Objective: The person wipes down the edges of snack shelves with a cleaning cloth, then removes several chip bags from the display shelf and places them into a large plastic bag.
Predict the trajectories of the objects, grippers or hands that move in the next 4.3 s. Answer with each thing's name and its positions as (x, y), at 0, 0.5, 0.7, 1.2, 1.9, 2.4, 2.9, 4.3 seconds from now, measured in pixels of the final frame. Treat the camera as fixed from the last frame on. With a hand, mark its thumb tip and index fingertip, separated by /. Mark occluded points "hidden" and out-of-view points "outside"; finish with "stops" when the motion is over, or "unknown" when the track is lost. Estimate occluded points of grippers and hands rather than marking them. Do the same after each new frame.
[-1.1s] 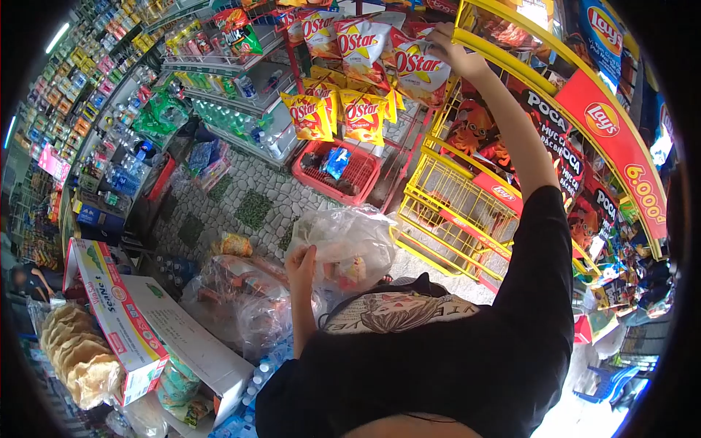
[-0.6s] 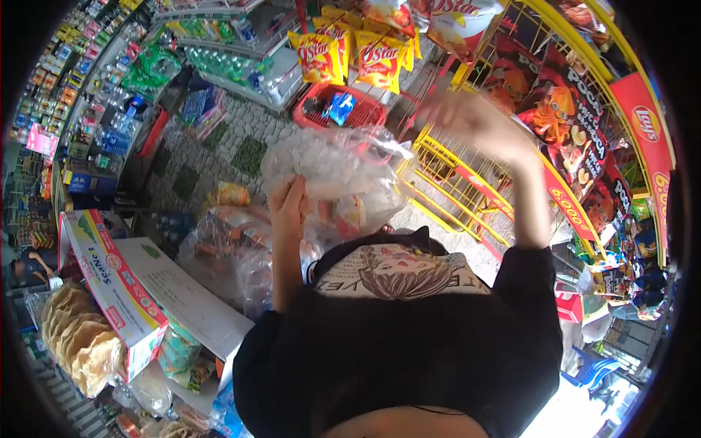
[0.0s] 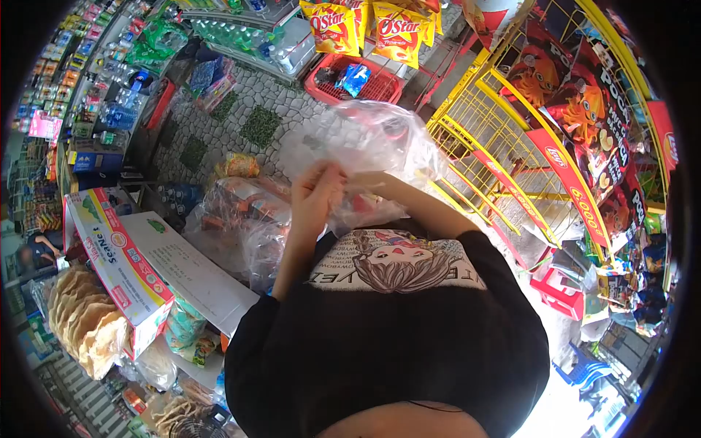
clear plastic bag: (364, 153) (361, 174) (358, 167) (352, 174) (330, 177) (354, 175) (347, 194) (364, 201)
red and white O'Star chip bag: hidden hidden hidden (352, 122) (344, 105) (364, 100) (378, 143) (407, 122)
left hand: (332, 169)/(344, 175) (348, 199)/(358, 203) (318, 187)/(327, 194) (283, 146)/(286, 143) (258, 154)/(266, 149) (297, 132)/(300, 138) (316, 160)/(315, 145) (336, 146)/(347, 155)
right hand: (332, 181)/(324, 173) (345, 203)/(343, 201) (355, 205)/(359, 208) (407, 95)/(405, 85) (422, 75)/(416, 68) (411, 69)/(404, 64) (432, 123)/(424, 116) (529, 100)/(468, 81)

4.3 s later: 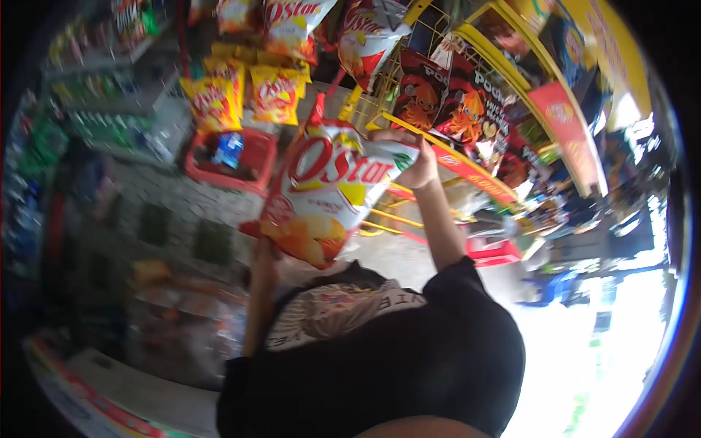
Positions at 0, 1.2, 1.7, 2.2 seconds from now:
clear plastic bag: (307, 272) (272, 223) (287, 210) (265, 229)
red and white O'Star chip bag: (326, 188) (319, 161) (324, 166) (364, 91)
left hand: (261, 231)/(273, 236) (264, 181)/(278, 178) (290, 190)/(293, 202) (268, 213)/(271, 227)
right hand: (431, 137)/(371, 133) (363, 118)/(359, 105) (365, 124)/(364, 112) (404, 55)/(402, 47)

